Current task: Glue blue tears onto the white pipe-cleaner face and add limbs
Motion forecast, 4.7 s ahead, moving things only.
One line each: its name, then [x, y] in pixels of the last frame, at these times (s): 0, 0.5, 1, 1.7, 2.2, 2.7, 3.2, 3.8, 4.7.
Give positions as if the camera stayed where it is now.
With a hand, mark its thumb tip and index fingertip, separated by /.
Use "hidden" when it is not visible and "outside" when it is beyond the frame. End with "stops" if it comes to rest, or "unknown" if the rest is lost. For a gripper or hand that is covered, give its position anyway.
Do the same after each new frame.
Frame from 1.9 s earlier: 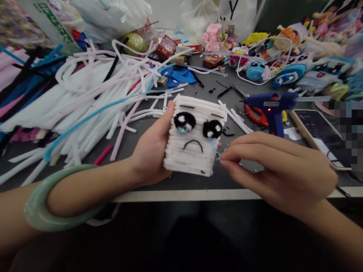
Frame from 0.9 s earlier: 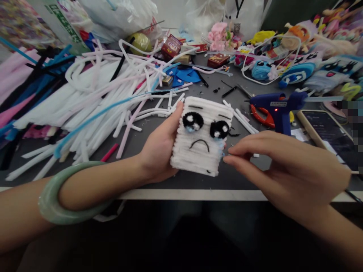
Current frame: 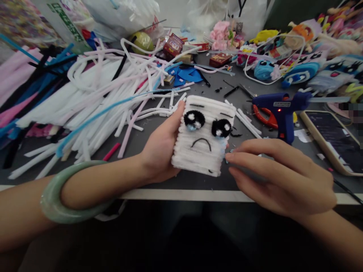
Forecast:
left hand: [185, 106]/[213, 110] [176, 104]/[217, 113] [177, 103]/[213, 110] [181, 104]/[214, 111] [184, 106]/[210, 116] [185, 105]/[213, 111] [185, 105]/[211, 113] [186, 102]/[210, 120] [185, 104]/[206, 118]
right hand: [233, 160]/[224, 160] [229, 157]/[227, 157] [230, 154]/[227, 162] [225, 159]/[223, 159] [233, 164]/[226, 166] [235, 163]/[229, 161] [235, 163]/[228, 163] [233, 166]/[229, 166] [233, 170]/[222, 164]

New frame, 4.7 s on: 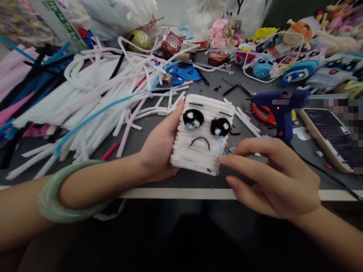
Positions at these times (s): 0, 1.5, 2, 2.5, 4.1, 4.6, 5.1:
white pipe-cleaner sad face: [202, 134] [199, 124] [194, 111] [203, 118] [200, 99] [200, 100] [198, 102]
left hand: [183, 103]/[205, 117] [197, 86]/[215, 104] [187, 65]/[205, 90] [210, 109]/[204, 99] [206, 105]/[192, 69] [205, 108]/[188, 68] [204, 111]/[190, 72]

